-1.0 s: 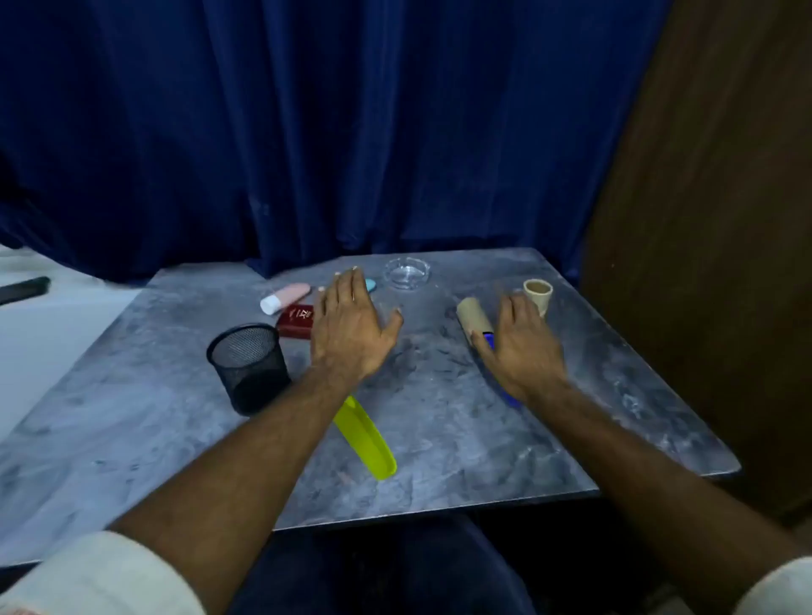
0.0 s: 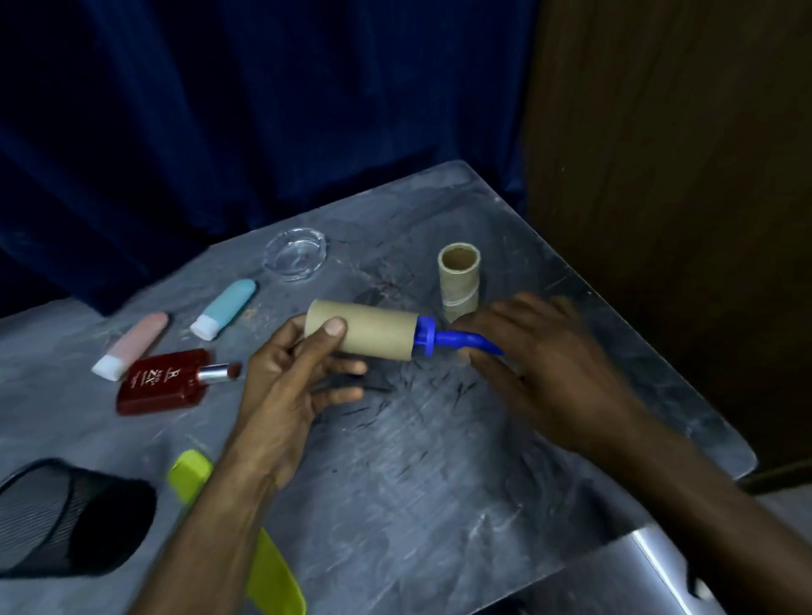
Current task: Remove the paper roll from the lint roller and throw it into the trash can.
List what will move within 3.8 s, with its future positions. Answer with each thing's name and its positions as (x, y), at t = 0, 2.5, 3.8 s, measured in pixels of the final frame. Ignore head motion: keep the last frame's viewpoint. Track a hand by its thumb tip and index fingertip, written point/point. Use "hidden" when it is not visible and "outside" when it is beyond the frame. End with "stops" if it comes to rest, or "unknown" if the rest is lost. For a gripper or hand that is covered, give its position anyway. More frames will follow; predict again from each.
blue lint roller handle: (429, 336) hidden outside
plain brown cardboard roll: (362, 331) hidden outside

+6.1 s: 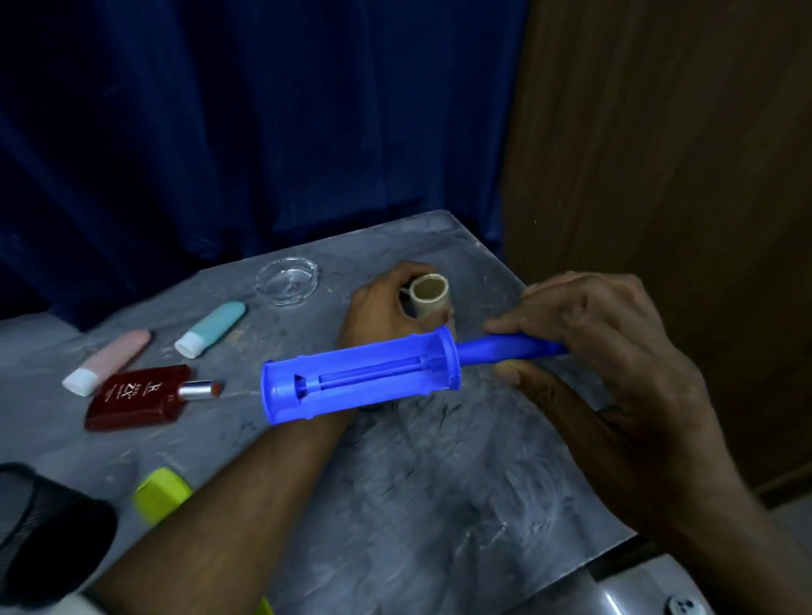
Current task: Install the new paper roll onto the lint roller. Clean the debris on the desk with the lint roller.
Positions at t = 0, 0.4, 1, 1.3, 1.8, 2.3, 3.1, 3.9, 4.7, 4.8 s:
blue lint roller handle: (444, 359) (422, 372) (381, 395) (374, 385) (355, 366) (379, 347) (355, 381) (436, 348) (439, 346) (421, 350)
beige paper roll with white stripe: (431, 304) (382, 333) (210, 435) (220, 433) (219, 412) (317, 335) (325, 352) (416, 319) (421, 317) (404, 321)

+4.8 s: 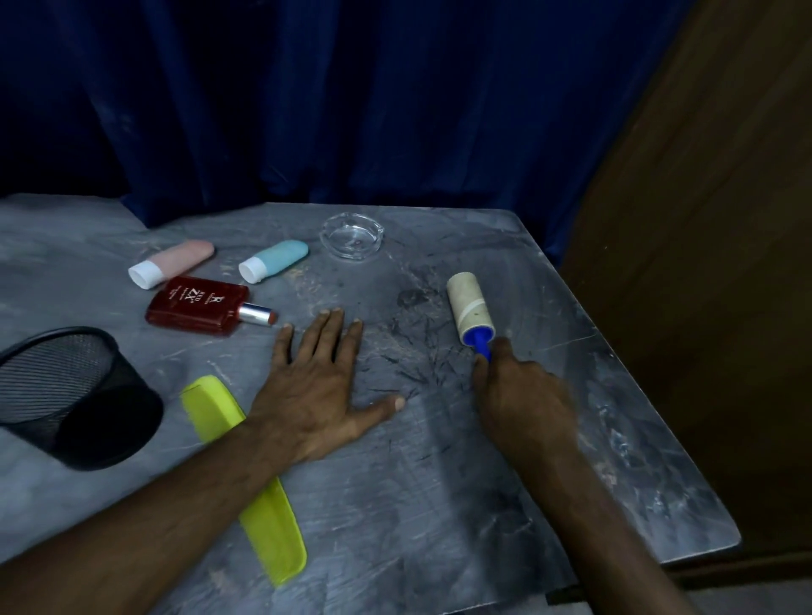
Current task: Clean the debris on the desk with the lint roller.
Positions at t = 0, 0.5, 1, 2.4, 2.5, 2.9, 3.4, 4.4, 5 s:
blue lint roller handle: (478, 339) (400, 343) (468, 338) (400, 341) (398, 341) (480, 335) (572, 345) (407, 338) (573, 341)
beige paper roll with white stripe: (469, 306) (388, 310) (457, 305) (388, 308) (386, 308) (470, 304) (564, 315) (391, 306) (566, 311)
right hand: (480, 351)/(497, 336) (402, 362)/(420, 346) (468, 346)/(484, 342) (403, 360)/(420, 344) (399, 359)/(417, 345) (479, 344)/(493, 346) (572, 355)/(585, 377) (408, 352)/(427, 342) (571, 353)/(585, 367)

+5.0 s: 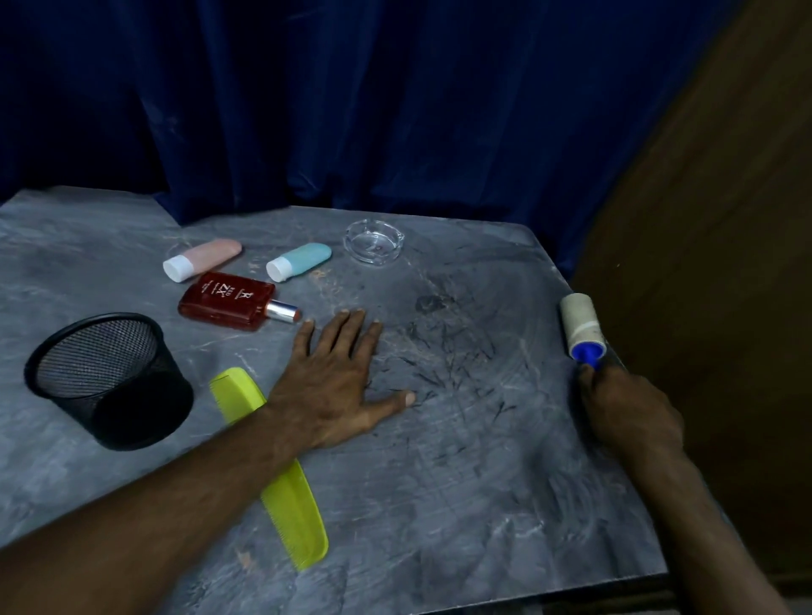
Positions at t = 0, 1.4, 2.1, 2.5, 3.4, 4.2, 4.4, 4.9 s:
blue lint roller handle: (587, 354) (465, 336) (596, 353) (492, 335) (519, 333) (553, 338) (507, 331) (409, 330)
beige paper roll with white stripe: (581, 325) (455, 306) (592, 325) (486, 304) (509, 305) (547, 309) (500, 302) (400, 298)
right hand: (585, 365)/(597, 380) (463, 347)/(481, 347) (592, 365)/(609, 384) (489, 346)/(506, 351) (517, 340)/(531, 350) (552, 345)/(562, 363) (503, 337)/(516, 349) (412, 341)/(429, 341)

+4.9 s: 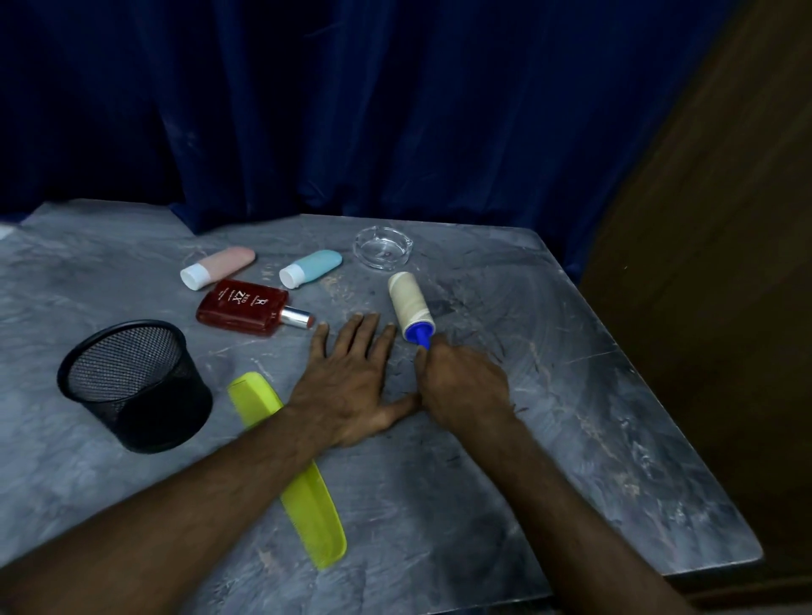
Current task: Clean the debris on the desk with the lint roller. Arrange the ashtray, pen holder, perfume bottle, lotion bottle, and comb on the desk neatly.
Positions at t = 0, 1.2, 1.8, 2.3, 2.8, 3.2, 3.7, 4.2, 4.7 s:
blue lint roller handle: (420, 334) (402, 339) stops
beige paper roll with white stripe: (410, 303) (393, 303) stops
clear glass ashtray: (382, 249) (382, 249) (383, 246) (391, 246) (287, 165) (92, 170) (52, 286) (100, 305) (100, 303)
left hand: (421, 396)/(391, 321) (413, 386)/(384, 306) (393, 357)/(377, 296) (391, 348)/(368, 295) (231, 173)/(208, 145) (41, 163)/(50, 169) outside/(13, 285) (54, 301)/(63, 301) outside/(13, 275)
right hand: (423, 345)/(439, 345) (442, 317)/(466, 339) (401, 237)/(413, 250) (410, 242)/(422, 246) (333, 174)/(337, 179) (161, 172)/(165, 179) (113, 276)/(122, 292) (158, 294)/(166, 285) (174, 256)/(152, 265)

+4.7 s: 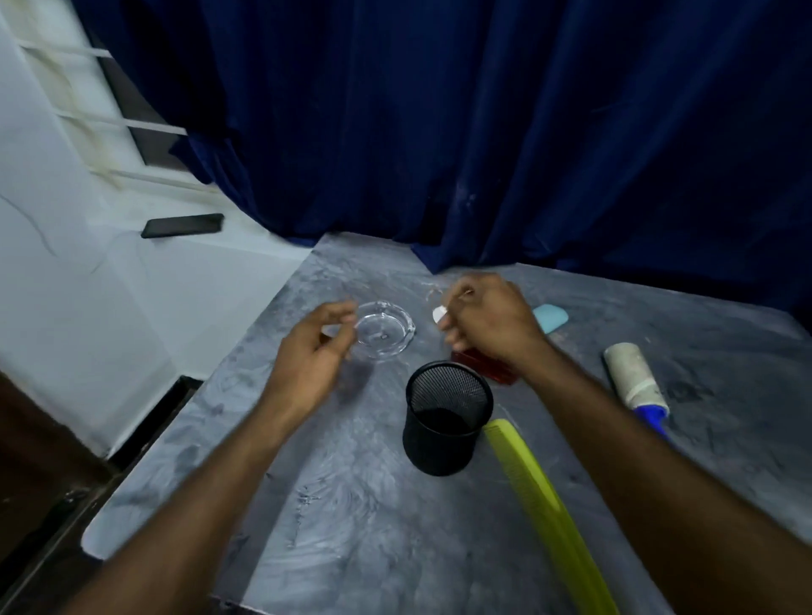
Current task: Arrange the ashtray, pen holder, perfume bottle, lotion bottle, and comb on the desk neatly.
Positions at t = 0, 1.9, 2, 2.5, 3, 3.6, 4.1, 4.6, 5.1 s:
pink lotion bottle: (444, 313) hidden hidden (605, 475) (611, 532) stops
red perfume bottle: (486, 364) (486, 364) (486, 364) (486, 364) (505, 361) (499, 327) (472, 321) stops

